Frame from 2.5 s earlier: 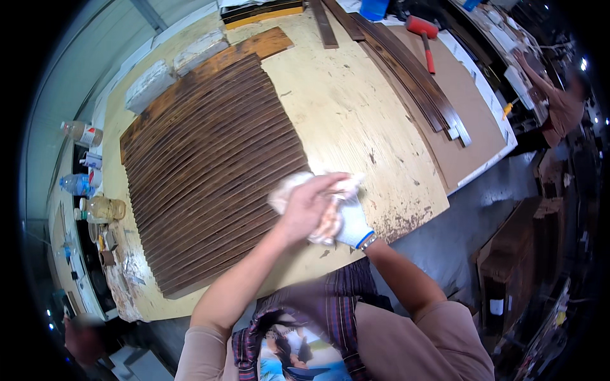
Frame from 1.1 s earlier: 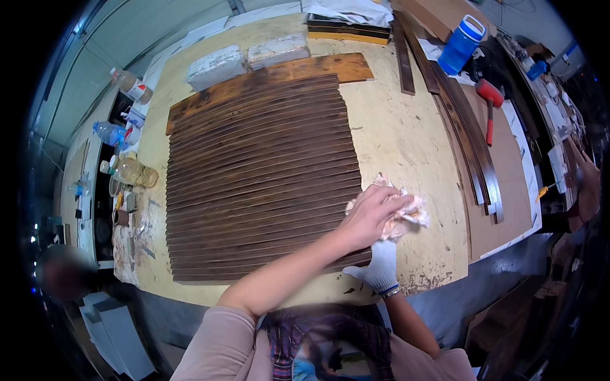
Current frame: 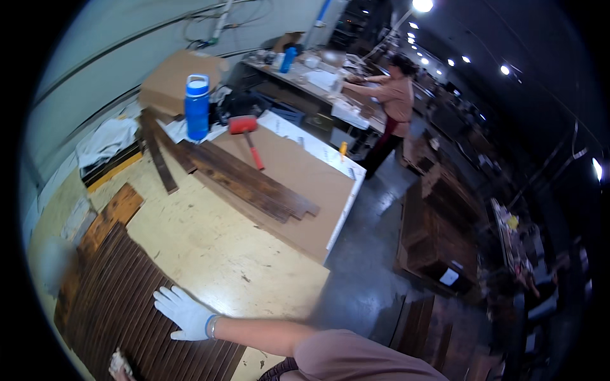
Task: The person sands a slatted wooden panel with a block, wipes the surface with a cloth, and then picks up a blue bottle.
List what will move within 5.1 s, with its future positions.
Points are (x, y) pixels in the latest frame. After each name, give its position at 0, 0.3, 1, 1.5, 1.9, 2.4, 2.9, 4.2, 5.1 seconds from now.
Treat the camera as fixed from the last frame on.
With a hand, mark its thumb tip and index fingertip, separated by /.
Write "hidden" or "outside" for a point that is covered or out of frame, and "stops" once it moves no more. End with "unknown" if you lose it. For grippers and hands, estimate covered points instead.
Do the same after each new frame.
stained white cloth: (119, 365) (145, 323) (135, 350) outside outside outside hidden outside outside
white work glove with blue cuff: (186, 313) (183, 307) (176, 303) (178, 299) (180, 295) (183, 322) (187, 328) (192, 336) (190, 336)
left hand: (129, 368)/(121, 357) (153, 333)/(145, 316) (143, 353)/(134, 341) outside outside outside unknown
right hand: (175, 336)/(160, 301) (172, 331)/(158, 294) (164, 320)/(151, 289) (164, 315)/(151, 282) (167, 312)/(154, 280) (171, 336)/(151, 306) (177, 341)/(156, 315) (184, 349)/(160, 324) (182, 352)/(159, 326)

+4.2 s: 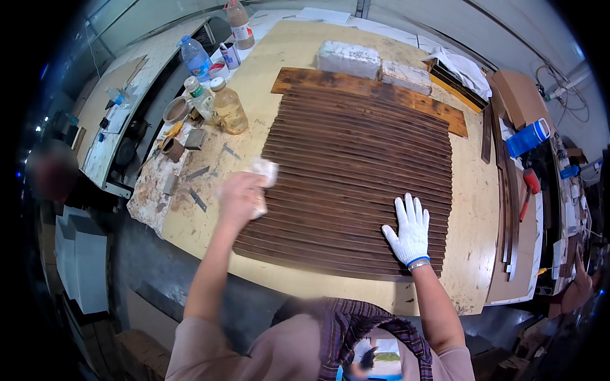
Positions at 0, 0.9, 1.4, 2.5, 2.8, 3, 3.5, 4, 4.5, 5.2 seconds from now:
stained white cloth: (255, 186) (301, 208) (229, 216) (321, 234) (233, 217) (261, 213) (306, 216) stops
white work glove with blue cuff: (409, 232) (411, 231) (386, 260) (390, 258) (387, 259) (387, 258) (403, 271) (376, 301) (395, 315) (421, 302)
left hand: (254, 191)/(260, 183) (306, 226)/(315, 220) (233, 223)/(231, 215) (339, 250)/(344, 247) (231, 226)/(235, 220) (255, 222)/(259, 212) (350, 253)/(355, 243) (359, 261)/(363, 259) (391, 274)/(392, 272) (402, 261)/(404, 263)
right hand: (386, 228)/(401, 198) (384, 228)/(401, 198) (358, 262)/(375, 227) (360, 260)/(377, 227) (358, 261)/(374, 227) (357, 259)/(374, 226) (439, 245)/(400, 226) (394, 274)/(367, 265) (406, 302)/(400, 290) (434, 291)/(428, 272)

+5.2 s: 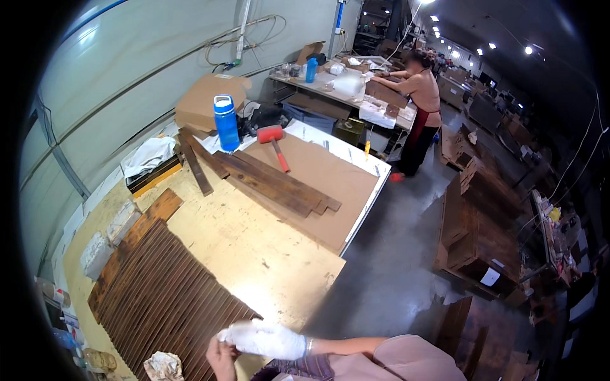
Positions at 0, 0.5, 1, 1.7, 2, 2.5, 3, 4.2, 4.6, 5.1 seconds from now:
blue water bottle: (227, 129) (227, 129) (227, 129) (227, 129) (227, 129) (227, 129) (227, 129) (219, 124) (244, 182) (309, 268)
blue and white bottle lid with handle: (223, 105) (223, 105) (223, 105) (223, 105) (223, 105) (223, 105) (223, 105) (216, 101) (239, 144) (303, 247)
white work glove with blue cuff: (267, 340) (269, 354) (267, 342) (316, 221) (319, 228) (310, 249) (256, 266) (269, 256) (254, 257) (254, 257)
left hand: (222, 339)/(227, 337) (216, 341)/(224, 348) (222, 336)/(228, 340) (269, 264)/(276, 267) (284, 251)/(283, 251) (254, 272)/(263, 283) (228, 274)/(231, 283) (271, 262)/(260, 263) (280, 244)/(237, 245) (336, 273)/(288, 253)
right hand: (245, 337)/(226, 334) (253, 338)/(233, 342) (251, 334)/(232, 334) (308, 209)/(283, 227) (297, 227)/(280, 254) (292, 245)/(278, 264) (316, 203)/(311, 212) (213, 93)/(213, 91) (232, 140)/(232, 136) (309, 246)/(304, 240)

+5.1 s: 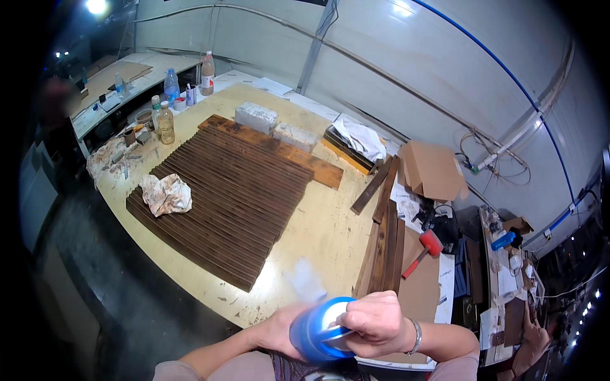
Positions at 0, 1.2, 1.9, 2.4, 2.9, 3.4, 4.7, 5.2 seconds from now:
blue water bottle: (315, 333) (303, 334) (304, 325) (283, 307) (313, 307) (342, 300) (360, 281) (355, 278)
blue and white bottle lid with handle: (336, 327) (333, 329) (339, 324) (368, 305) (368, 317) stops
left hand: (314, 360)/(325, 310) (293, 360)/(301, 305) (290, 349)/(295, 295) (275, 324)/(268, 257) (307, 311)/(300, 281) (324, 335)/(329, 295) (360, 316)/(349, 323) (356, 320)/(341, 328)
right hand: (339, 332)/(345, 327) (362, 331)/(356, 319) (359, 342)/(357, 338) (401, 313)/(399, 309) (386, 322)/(386, 322) (378, 324)/(379, 322) stops

